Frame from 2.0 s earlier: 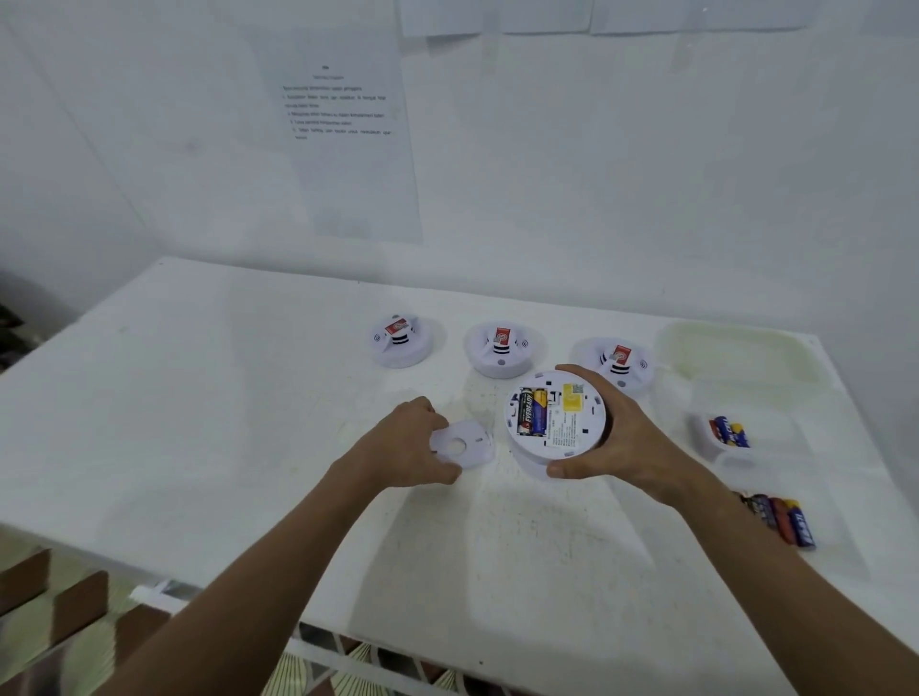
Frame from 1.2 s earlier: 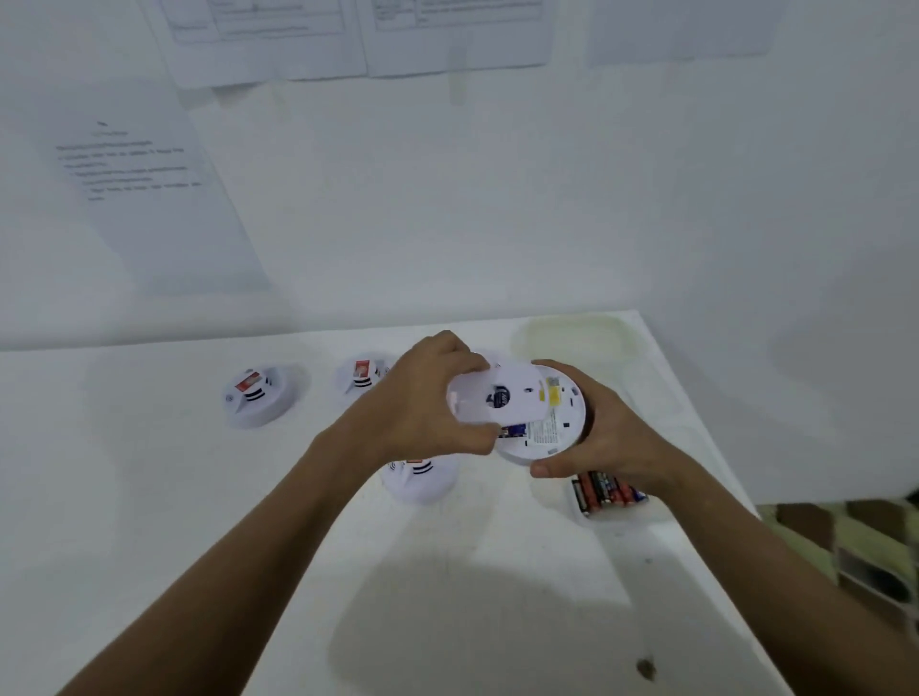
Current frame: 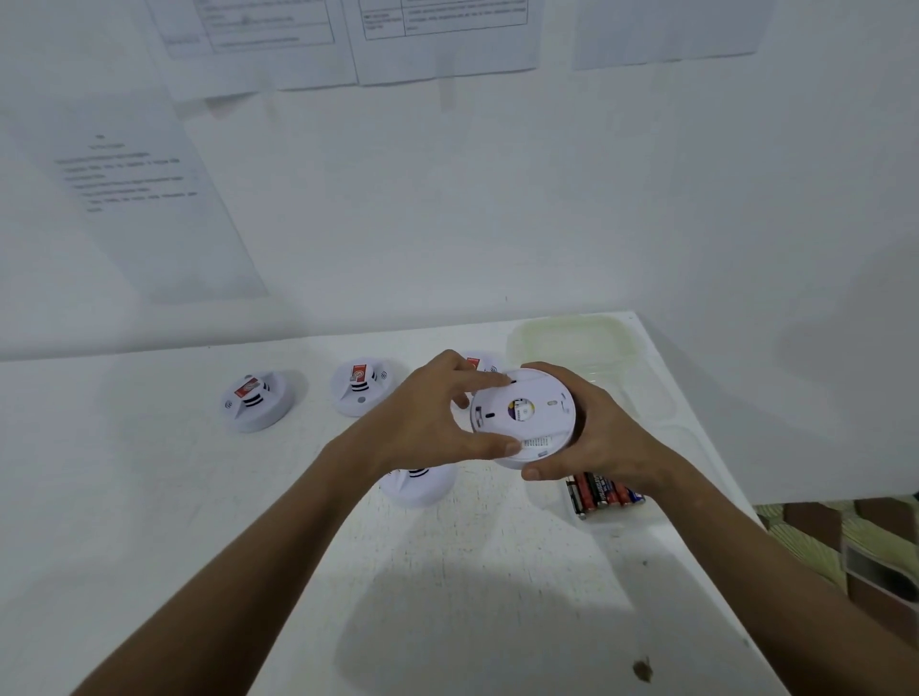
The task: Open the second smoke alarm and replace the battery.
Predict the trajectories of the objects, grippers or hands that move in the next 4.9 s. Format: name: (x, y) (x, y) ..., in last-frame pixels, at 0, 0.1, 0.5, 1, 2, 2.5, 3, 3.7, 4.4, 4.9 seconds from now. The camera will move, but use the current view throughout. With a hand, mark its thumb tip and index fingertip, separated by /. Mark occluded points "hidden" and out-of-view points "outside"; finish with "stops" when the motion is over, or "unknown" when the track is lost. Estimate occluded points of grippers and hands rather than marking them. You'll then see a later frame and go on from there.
white round smoke alarm: (524, 416) (525, 417) (525, 417) (520, 421) (512, 414) (493, 411) (485, 391) (469, 425) (463, 429) (459, 433)
white mounting plate: (521, 409) (523, 409) (522, 410) (516, 414) (511, 408) (493, 411) (488, 409) hidden hidden hidden
left hand: (518, 441)/(514, 371) (515, 443)/(513, 374) (513, 442)/(498, 378) (492, 448)/(500, 391) (479, 447)/(486, 379) (457, 450)/(471, 362) (455, 392)/(466, 363) (462, 474)/(452, 376) (469, 463)/(448, 386) (468, 468)/(443, 394)
right hand: (526, 475)/(517, 376) (528, 473)/(518, 376) (526, 476)/(519, 378) (524, 479)/(509, 382) (522, 479)/(499, 371) (511, 443)/(493, 360) (514, 389)/(507, 348) (492, 475)/(470, 383) (481, 484)/(465, 386) (475, 494)/(458, 393)

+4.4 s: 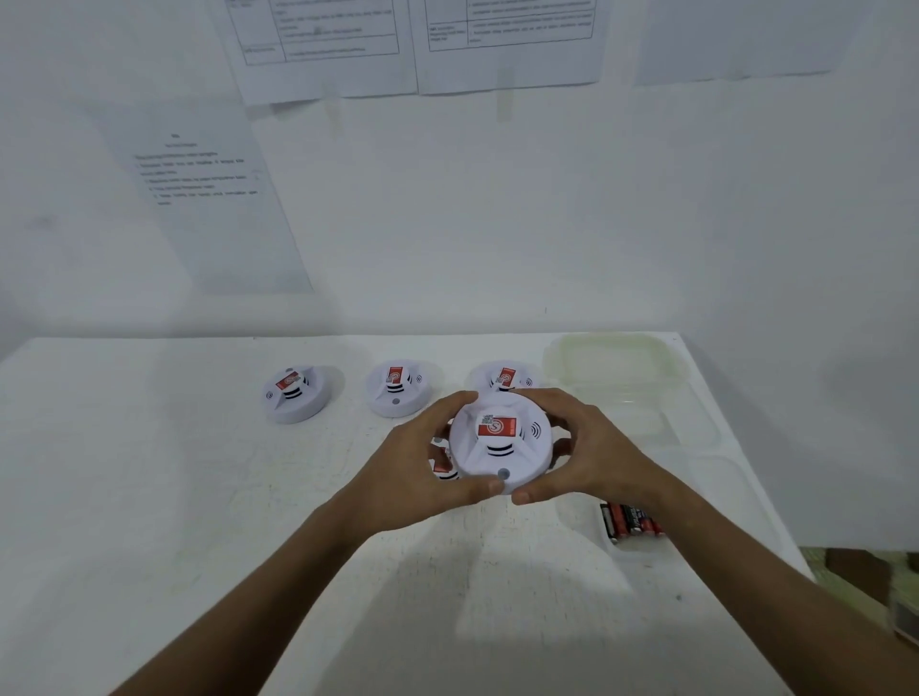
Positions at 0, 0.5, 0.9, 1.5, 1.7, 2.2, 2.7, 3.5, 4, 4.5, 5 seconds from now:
white round smoke alarm: (500, 441) (496, 445) (483, 449) (468, 446) (467, 446) (470, 442) (402, 459) (312, 466) (309, 460) (301, 457) (311, 455)
left hand: (505, 476)/(488, 396) (502, 481)/(482, 405) (488, 484)/(470, 410) (473, 482)/(452, 403) (470, 483)/(451, 403) (470, 495)/(457, 398) (381, 514)/(387, 411) (277, 520)/(298, 427) (283, 508)/(290, 424) (264, 501)/(289, 424) (280, 494)/(299, 420)
right hand: (514, 498)/(503, 398) (507, 508)/(496, 404) (495, 509)/(485, 403) (480, 500)/(471, 403) (477, 500)/(471, 402) (485, 503)/(471, 400) (412, 514)/(402, 413) (305, 523)/(321, 426) (303, 515)/(325, 412) (291, 506)/(317, 414) (304, 498)/(322, 418)

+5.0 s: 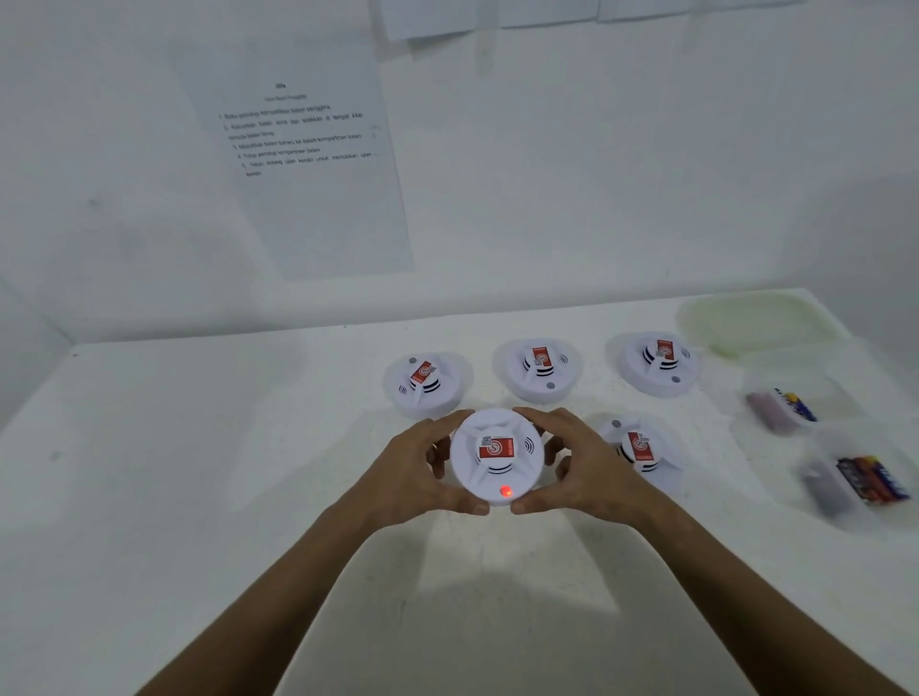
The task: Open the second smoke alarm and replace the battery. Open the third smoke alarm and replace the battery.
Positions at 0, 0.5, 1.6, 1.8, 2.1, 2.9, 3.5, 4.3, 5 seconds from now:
white round smoke alarm: (425, 382) (425, 382) (425, 382) (425, 382) (426, 381) (506, 383) (633, 415) (659, 421) (721, 407)
white mounting plate: hidden hidden hidden hidden hidden hidden hidden (674, 420) (760, 407)
left hand: (494, 503)/(492, 419) (491, 498)/(488, 422) (448, 435)/(440, 370) (414, 408)/(399, 351) (406, 418)/(397, 373) (501, 440)/(492, 362) (654, 432)/(640, 367) (667, 486)/(654, 394) (762, 474)/(714, 375)
right hand: (509, 504)/(510, 413) (509, 499)/(505, 414) (481, 446)/(480, 367) (446, 422)/(445, 351) (420, 420)/(421, 364) (527, 436)/(523, 348) (665, 474)/(631, 358) (697, 495)/(667, 373) (768, 484)/(745, 357)

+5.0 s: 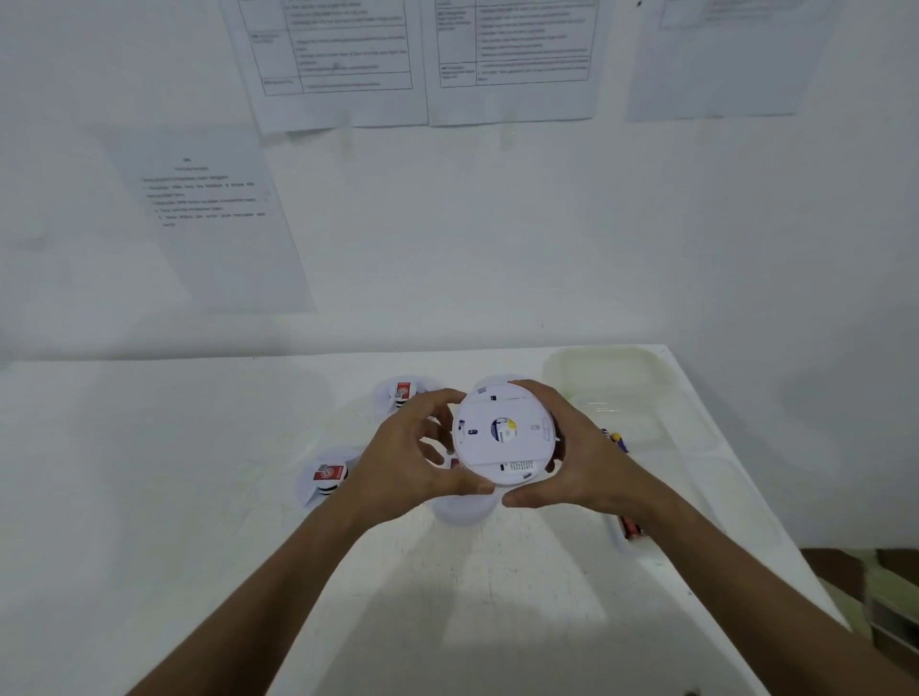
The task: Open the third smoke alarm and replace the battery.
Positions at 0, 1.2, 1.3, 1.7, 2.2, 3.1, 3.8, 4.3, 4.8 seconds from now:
white round smoke alarm: (504, 433) (519, 435) (520, 436) (522, 438) (522, 450) (530, 458) (615, 465) (603, 484) (572, 493)
white mounting plate: (504, 429) (520, 429) (521, 429) (522, 433) (523, 445) (522, 450) (505, 493) (496, 583) (493, 585)
blue and yellow AA battery: hidden hidden hidden hidden hidden hidden (582, 459) (570, 482) (539, 493)
blue and yellow AA battery: hidden hidden hidden hidden hidden hidden (597, 460) (586, 483) (554, 494)
left hand: (491, 485)/(472, 402) (514, 469)/(490, 413) (516, 469)/(486, 414) (515, 471)/(495, 411) (520, 488)/(490, 435) (517, 480)/(505, 435) (477, 504)/(483, 477) (469, 569)/(472, 542) (486, 516)/(482, 486)
right hand: (504, 496)/(504, 389) (518, 485)/(514, 392) (519, 485)/(515, 391) (520, 491)/(522, 394) (523, 505)/(522, 406) (530, 518)/(527, 419) (612, 535)/(608, 428) (607, 557)/(596, 444) (579, 569)/(564, 452)

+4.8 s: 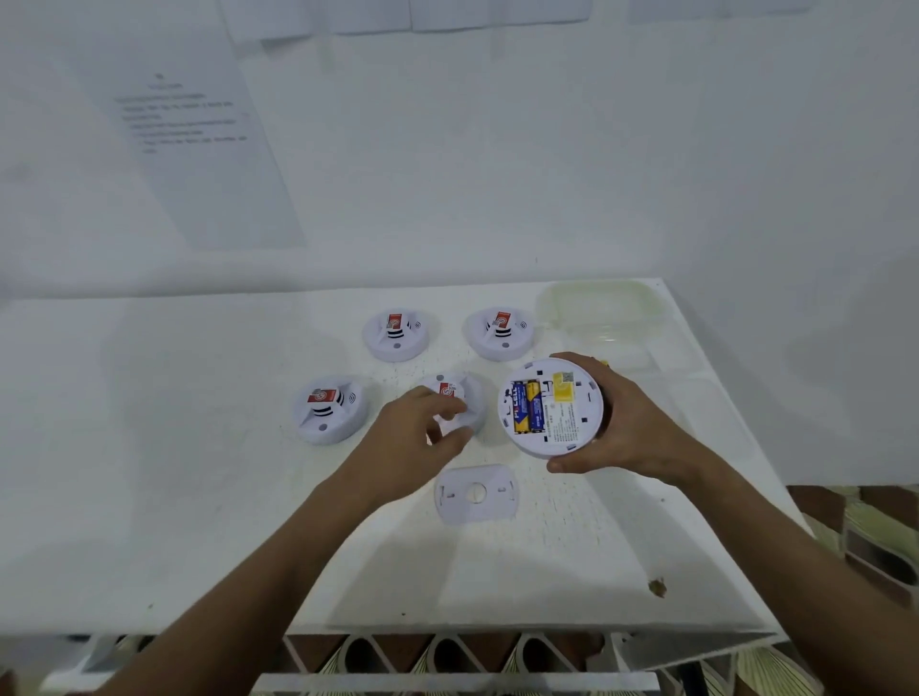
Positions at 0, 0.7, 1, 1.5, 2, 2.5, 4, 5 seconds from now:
white round smoke alarm: (551, 406) (542, 388) (538, 387) (534, 390) (544, 377) (586, 356) (732, 335) (718, 348)
blue and yellow AA battery: (520, 406) (510, 385) (506, 384) (504, 387) (513, 364) (560, 341) (632, 361) hidden
blue and yellow AA battery: (534, 406) (523, 386) (519, 387) (517, 390) (527, 376) (567, 355) (716, 335) (699, 347)
left hand: (468, 428)/(466, 403) (511, 407)/(512, 359) (511, 411)/(511, 363) (511, 413)/(508, 371) (509, 386)/(529, 370) (558, 369)/(562, 365) (625, 368)/(618, 365) (699, 352)/(703, 323)
right hand: (555, 472)/(546, 369) (540, 448)/(537, 348) (535, 445)/(534, 347) (531, 443)/(529, 351) (542, 430)/(541, 341) (576, 410)/(581, 326) (732, 384)/(725, 308) (710, 405)/(709, 315)

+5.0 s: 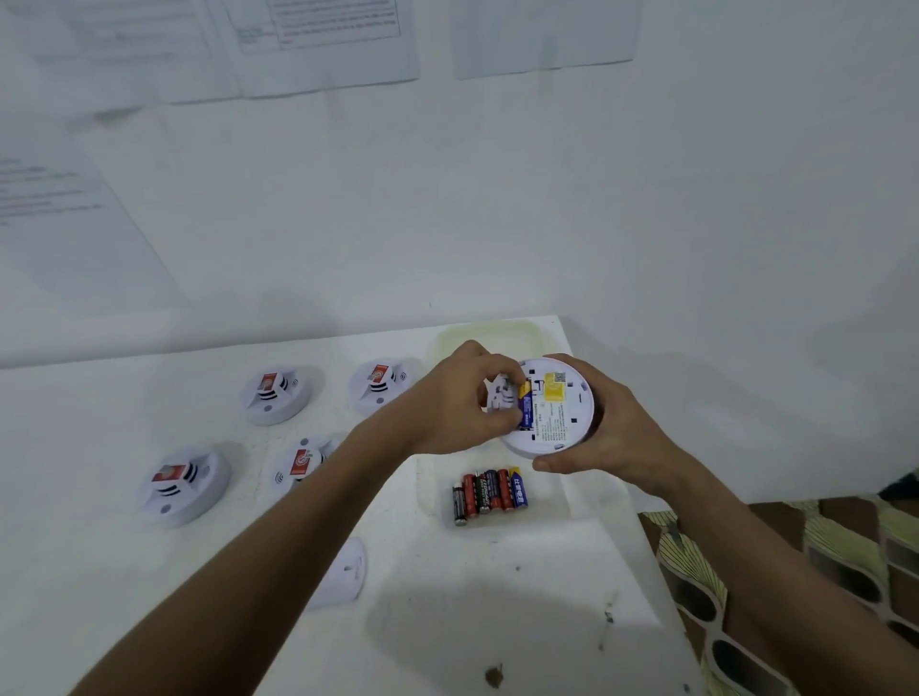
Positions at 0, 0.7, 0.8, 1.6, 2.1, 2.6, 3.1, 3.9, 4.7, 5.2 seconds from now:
white round smoke alarm: (544, 406) (536, 428) (536, 424) (594, 407) (578, 413) (597, 439) (617, 472) (618, 470) (635, 460) (590, 453)
blue and yellow AA battery: (526, 406) (515, 425) (515, 421) (505, 409) (507, 415) (508, 416) (508, 416) (508, 416) hidden hidden
blue and yellow AA battery: (517, 488) (517, 488) (517, 488) (517, 488) (517, 488) (517, 488) (518, 483) (559, 493) (533, 431) (536, 404)
left hand: (521, 413)/(528, 381) (512, 432)/(502, 398) (513, 429)/(505, 392) (504, 382)/(499, 378) (494, 411)/(488, 407) (499, 430)/(491, 420) (532, 496)/(504, 475) (535, 502)/(564, 466) (528, 438)/(529, 423) (545, 412)/(539, 391)
right hand: (540, 468)/(534, 372) (533, 487)/(524, 389) (529, 483)/(523, 389) (586, 463)/(589, 374) (575, 469)/(571, 378) (593, 500)/(591, 402) (615, 540)/(610, 433) (614, 534)/(612, 433) (628, 523)/(629, 422) (584, 512)/(581, 407)

